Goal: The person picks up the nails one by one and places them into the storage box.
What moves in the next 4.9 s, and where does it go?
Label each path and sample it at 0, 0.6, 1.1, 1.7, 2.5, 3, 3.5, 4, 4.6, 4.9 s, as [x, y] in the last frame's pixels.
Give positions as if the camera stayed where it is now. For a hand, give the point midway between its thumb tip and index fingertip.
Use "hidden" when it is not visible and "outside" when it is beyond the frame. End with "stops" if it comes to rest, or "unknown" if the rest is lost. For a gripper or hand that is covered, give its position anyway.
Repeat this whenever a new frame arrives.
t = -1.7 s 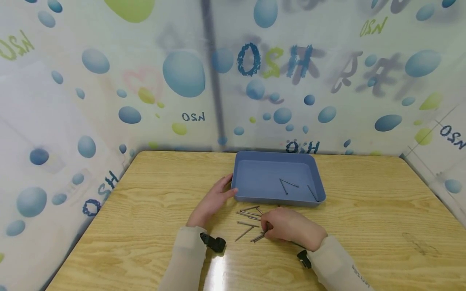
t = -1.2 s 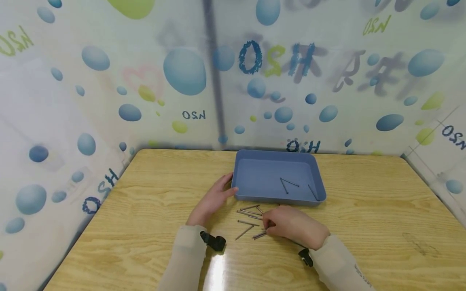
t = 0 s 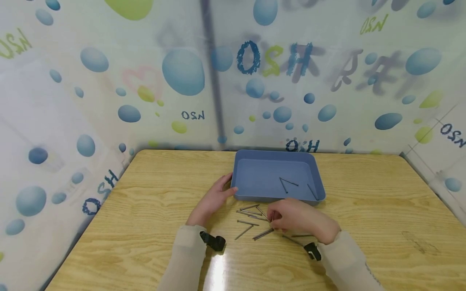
gray metal nail: [272, 220] [273, 214] [278, 201] [293, 189] [299, 182] stops
right hand: [266, 224] [264, 214] [266, 201] [280, 192] [294, 184] [295, 185] [294, 188] stops

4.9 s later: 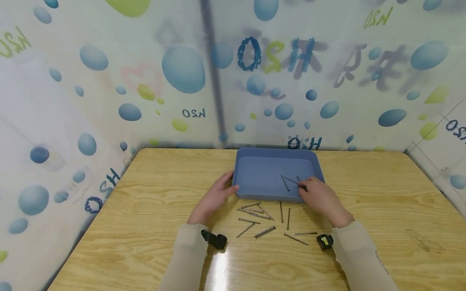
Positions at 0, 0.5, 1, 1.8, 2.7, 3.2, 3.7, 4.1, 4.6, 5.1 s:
gray metal nail: [250, 212] [250, 212] [250, 212] [250, 212] [250, 212] [250, 212] [250, 212] [250, 212] [250, 214] [254, 228]
right hand: [296, 188] [297, 188] [296, 188] [290, 185] [280, 185] [267, 200] [260, 212] [259, 219] [260, 221] [262, 222]

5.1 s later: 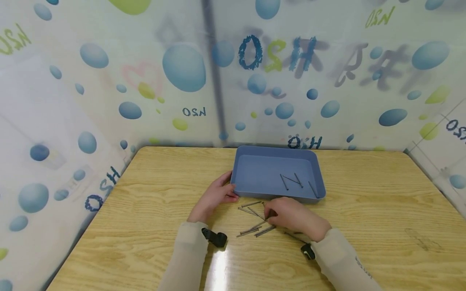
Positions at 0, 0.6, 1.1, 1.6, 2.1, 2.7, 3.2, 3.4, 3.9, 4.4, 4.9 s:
gray metal nail: [254, 226] [260, 222] [260, 218] [260, 212] [264, 204] [276, 184] [286, 183] stops
right hand: [263, 221] [263, 220] [261, 214] [259, 211] [261, 203] [273, 186] [279, 180] [281, 180] [283, 180] [282, 187] [281, 190]

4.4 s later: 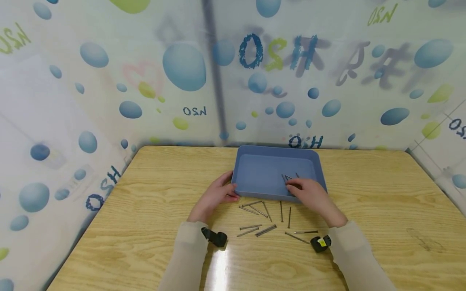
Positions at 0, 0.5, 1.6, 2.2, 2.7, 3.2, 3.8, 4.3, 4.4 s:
right hand: [283, 186] [282, 190] [282, 187] [274, 186] [264, 195] [262, 211] [262, 221] [261, 225] [261, 225]

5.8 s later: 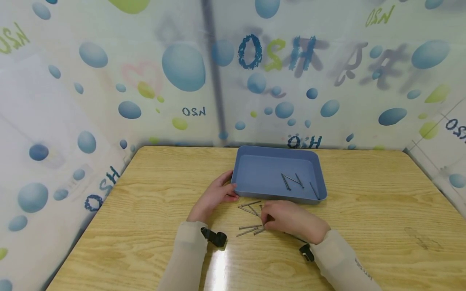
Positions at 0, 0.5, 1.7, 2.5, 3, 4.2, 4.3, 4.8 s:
gray metal nail: [263, 226] [265, 214] [278, 181] [282, 184] [285, 185] [289, 181] stops
right hand: [261, 226] [260, 216] [274, 182] [277, 187] stops

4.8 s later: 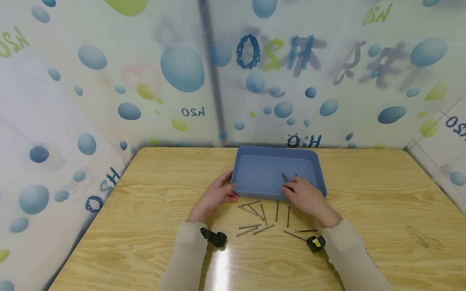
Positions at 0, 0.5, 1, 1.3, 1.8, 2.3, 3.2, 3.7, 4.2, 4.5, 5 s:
right hand: [278, 190] [278, 190] [278, 189] [278, 188] [273, 188] [260, 197] [257, 219] [257, 224] [260, 226] [261, 225] [259, 222]

